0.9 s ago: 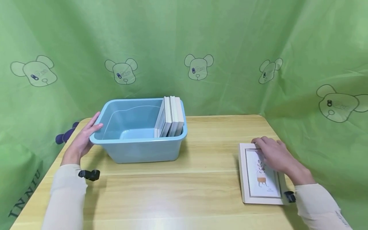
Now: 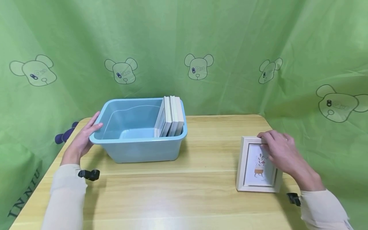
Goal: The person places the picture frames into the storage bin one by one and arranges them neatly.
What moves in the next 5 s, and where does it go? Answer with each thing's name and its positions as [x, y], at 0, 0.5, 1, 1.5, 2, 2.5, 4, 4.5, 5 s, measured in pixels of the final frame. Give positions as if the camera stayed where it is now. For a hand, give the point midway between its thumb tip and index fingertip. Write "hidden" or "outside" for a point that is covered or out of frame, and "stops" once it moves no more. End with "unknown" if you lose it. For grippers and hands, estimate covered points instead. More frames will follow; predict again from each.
cream picture frame with plant illustration: [260, 164] [259, 161] [259, 163] [260, 166] [255, 164] [245, 163] [204, 118] [188, 102] [180, 95]
right hand: [268, 141] [270, 141] [272, 147] [272, 152] [265, 150] [249, 144] [225, 91] [213, 75] [204, 69]

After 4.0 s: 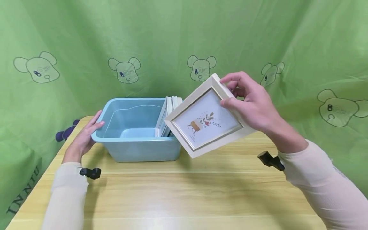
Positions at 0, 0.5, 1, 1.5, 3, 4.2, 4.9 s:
cream picture frame with plant illustration: [208, 119] [192, 103] [184, 96] [178, 93] [168, 105] [162, 113] [159, 119]
right hand: [229, 92] [217, 77] [208, 70] [200, 69] [184, 81] [174, 90] [171, 99]

